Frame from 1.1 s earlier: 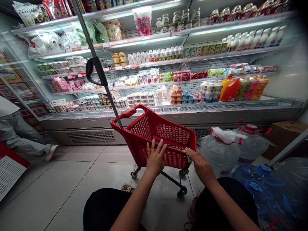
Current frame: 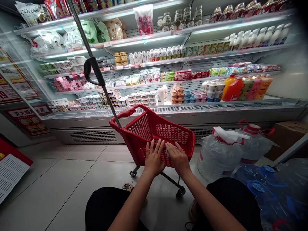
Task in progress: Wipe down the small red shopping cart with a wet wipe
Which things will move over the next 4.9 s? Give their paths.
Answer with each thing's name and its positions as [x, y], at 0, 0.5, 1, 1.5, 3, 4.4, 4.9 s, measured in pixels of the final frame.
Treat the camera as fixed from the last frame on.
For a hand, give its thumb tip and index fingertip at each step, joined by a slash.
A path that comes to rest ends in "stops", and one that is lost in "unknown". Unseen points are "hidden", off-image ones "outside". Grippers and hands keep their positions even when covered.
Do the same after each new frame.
white wet wipe: [167, 152] [187, 157] [168, 150] [185, 156] [176, 155] hidden hidden
left hand: [163, 160]/[164, 142] [162, 160]/[166, 143] [162, 160]/[165, 143] [161, 161]/[164, 144] [162, 167]/[166, 153] [155, 168]/[158, 152] [162, 172]/[162, 154]
right hand: [172, 153]/[165, 144] [194, 160]/[185, 150] [174, 154]/[167, 145] [194, 161]/[187, 151] [188, 160]/[176, 154] [188, 164]/[177, 157] [177, 170]/[167, 162]

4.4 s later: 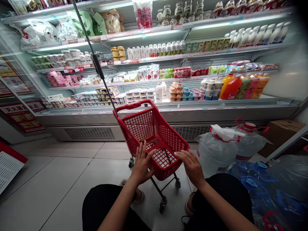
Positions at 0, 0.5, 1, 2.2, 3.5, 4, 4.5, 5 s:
small red shopping cart: [152, 139] [154, 137] [154, 139] [161, 136] [156, 135] [155, 134] stops
white wet wipe: hidden hidden hidden hidden [164, 154] [168, 144] [169, 140] [159, 148]
left hand: [152, 165]/[156, 150] [159, 169]/[160, 152] [161, 168]/[160, 153] [159, 161]/[160, 148] [166, 169]/[162, 150] [164, 168]/[162, 150] [161, 169]/[160, 153] [159, 162]/[153, 147]
right hand: [185, 161]/[175, 154] [174, 167]/[165, 159] [186, 160]/[176, 154] [179, 164]/[170, 155] [173, 161]/[163, 157] [176, 148]/[166, 141] [177, 141]/[167, 137] [162, 159]/[153, 154]

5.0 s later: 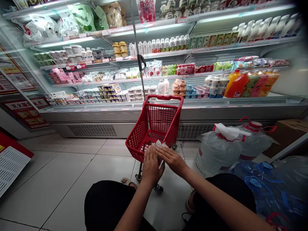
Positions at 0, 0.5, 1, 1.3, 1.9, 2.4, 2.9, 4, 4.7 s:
small red shopping cart: [155, 130] [155, 131] [156, 132] [156, 132] [156, 132] [157, 131] [157, 132] [159, 132] [160, 135]
white wet wipe: [161, 146] [164, 135] [160, 143] [163, 135] [170, 129] [162, 135] [161, 137] [166, 136] [168, 141]
left hand: [160, 160]/[155, 145] [157, 161]/[154, 145] [152, 163]/[154, 148] [150, 160]/[150, 145] [153, 159]/[153, 144] [153, 156]/[154, 141] [154, 156]/[155, 141] [151, 164]/[154, 147] [147, 166]/[152, 151]
right hand: [164, 157]/[155, 152] [170, 138]/[162, 135] [168, 145]/[160, 141] [169, 142]/[161, 136] [176, 134]/[168, 130] [171, 141]/[162, 136] [167, 144]/[159, 139] [172, 144]/[164, 137] [177, 148]/[166, 142]

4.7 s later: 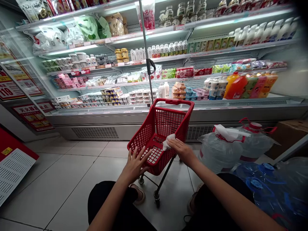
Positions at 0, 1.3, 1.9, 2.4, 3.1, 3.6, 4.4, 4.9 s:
small red shopping cart: [161, 136] [168, 135] [162, 133] [156, 131] [158, 132] [159, 132] stops
white wet wipe: [168, 142] [180, 155] [175, 155] [176, 147] [181, 146] [170, 153] [173, 154] [188, 146]
left hand: [149, 166]/[152, 151] [159, 159]/[164, 148] [163, 163]/[165, 150] [160, 161]/[161, 146] [155, 158]/[157, 144] [160, 159]/[160, 144] [164, 161]/[166, 146] [168, 162]/[170, 146]
right hand: [177, 149]/[166, 142] [187, 168]/[177, 159] [174, 164]/[165, 155] [184, 155]/[174, 146] [189, 154]/[181, 144] [173, 162]/[165, 153] [179, 163]/[169, 154] [194, 152]/[185, 142]

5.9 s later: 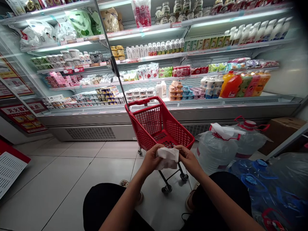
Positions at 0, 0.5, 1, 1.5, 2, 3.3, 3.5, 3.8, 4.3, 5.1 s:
white wet wipe: [167, 158] [153, 133] [164, 148] [160, 142] [166, 143] [160, 140] [166, 144] [157, 136] [156, 139] [153, 137]
left hand: [164, 155]/[165, 151] [157, 145]/[160, 142] [165, 158]/[171, 152] [157, 150]/[165, 142] [163, 150]/[172, 144] [160, 151]/[167, 142] [163, 154]/[172, 146] [157, 143]/[164, 136] [158, 148]/[163, 139] [152, 146]/[159, 138]
right hand: [175, 151]/[173, 151] [173, 154]/[170, 144] [170, 165]/[171, 151] [177, 164]/[177, 150] [185, 165]/[181, 152] [174, 167]/[174, 151] [174, 167]/[175, 150] [176, 166]/[175, 150] [167, 154]/[170, 140] [173, 153]/[166, 143]

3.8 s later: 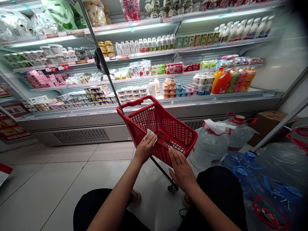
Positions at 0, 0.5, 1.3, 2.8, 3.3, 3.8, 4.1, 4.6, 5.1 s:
small red shopping cart: [156, 132] [155, 131] [157, 130] [145, 139] [147, 139] stops
white wet wipe: [151, 136] [150, 139] [147, 137] [144, 143] [126, 140] [112, 135] [122, 139] [126, 139] [147, 143]
left hand: [151, 144]/[158, 136] [152, 148]/[158, 139] [147, 146]/[154, 138] [145, 154]/[151, 142] [130, 150]/[135, 138] [115, 145]/[121, 134] [120, 148]/[128, 137] [125, 148]/[132, 137] [145, 153]/[152, 143]
right hand: [171, 165]/[170, 149] [162, 154]/[164, 140] [168, 153]/[160, 143] [164, 147]/[162, 136] [164, 147]/[163, 136] stops

